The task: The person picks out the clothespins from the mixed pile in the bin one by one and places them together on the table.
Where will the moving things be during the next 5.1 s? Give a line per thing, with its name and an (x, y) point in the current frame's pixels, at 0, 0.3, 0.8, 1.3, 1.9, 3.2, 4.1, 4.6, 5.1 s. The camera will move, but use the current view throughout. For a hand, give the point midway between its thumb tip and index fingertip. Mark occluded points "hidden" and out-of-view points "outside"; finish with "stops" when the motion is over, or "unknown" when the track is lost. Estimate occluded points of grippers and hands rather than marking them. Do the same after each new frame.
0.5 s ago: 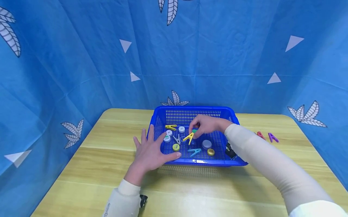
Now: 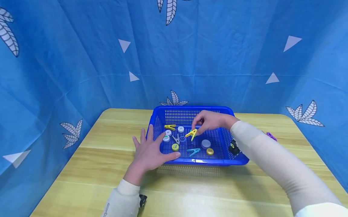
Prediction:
yellow clothespin: (192, 134) (196, 133) (204, 128) (215, 128) (228, 129) (254, 141) (267, 154) stops
right hand: (196, 133) (200, 131) (208, 127) (218, 127) (232, 128) (257, 140) (270, 153) (270, 154) (270, 151)

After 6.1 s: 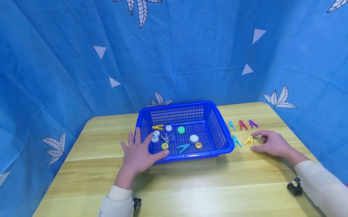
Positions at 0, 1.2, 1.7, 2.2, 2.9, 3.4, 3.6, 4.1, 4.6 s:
right hand: (251, 142) (251, 139) (253, 135) (242, 125) (223, 119) (209, 118) (205, 118) (197, 120) (190, 124)

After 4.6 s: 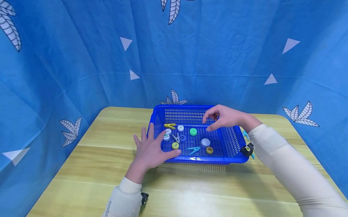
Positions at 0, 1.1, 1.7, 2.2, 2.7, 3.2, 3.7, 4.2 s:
right hand: (206, 127) (197, 138) (197, 145) (196, 146) (195, 148) (197, 148) (197, 147) (195, 144)

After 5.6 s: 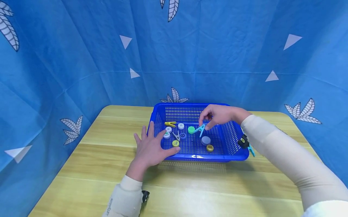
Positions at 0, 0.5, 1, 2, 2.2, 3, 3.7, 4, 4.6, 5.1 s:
light blue clothespin: (200, 130) (211, 128) (224, 127) (247, 131) (251, 133) (269, 144) (283, 148) (282, 150) (278, 149) (277, 148)
right hand: (203, 128) (214, 126) (226, 125) (248, 129) (253, 132) (271, 142) (284, 146) (284, 147) (278, 147) (278, 144)

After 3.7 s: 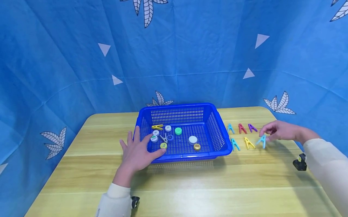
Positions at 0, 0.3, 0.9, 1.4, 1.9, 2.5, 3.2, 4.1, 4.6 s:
right hand: (263, 139) (264, 140) (259, 140) (259, 137) (258, 137) (259, 141) (261, 142) (259, 132) (248, 121)

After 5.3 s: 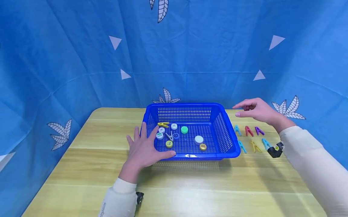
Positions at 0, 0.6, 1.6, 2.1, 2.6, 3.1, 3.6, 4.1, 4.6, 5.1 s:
right hand: (235, 111) (218, 104) (191, 110) (179, 117) (172, 122) (173, 129) (174, 133) (173, 136) stops

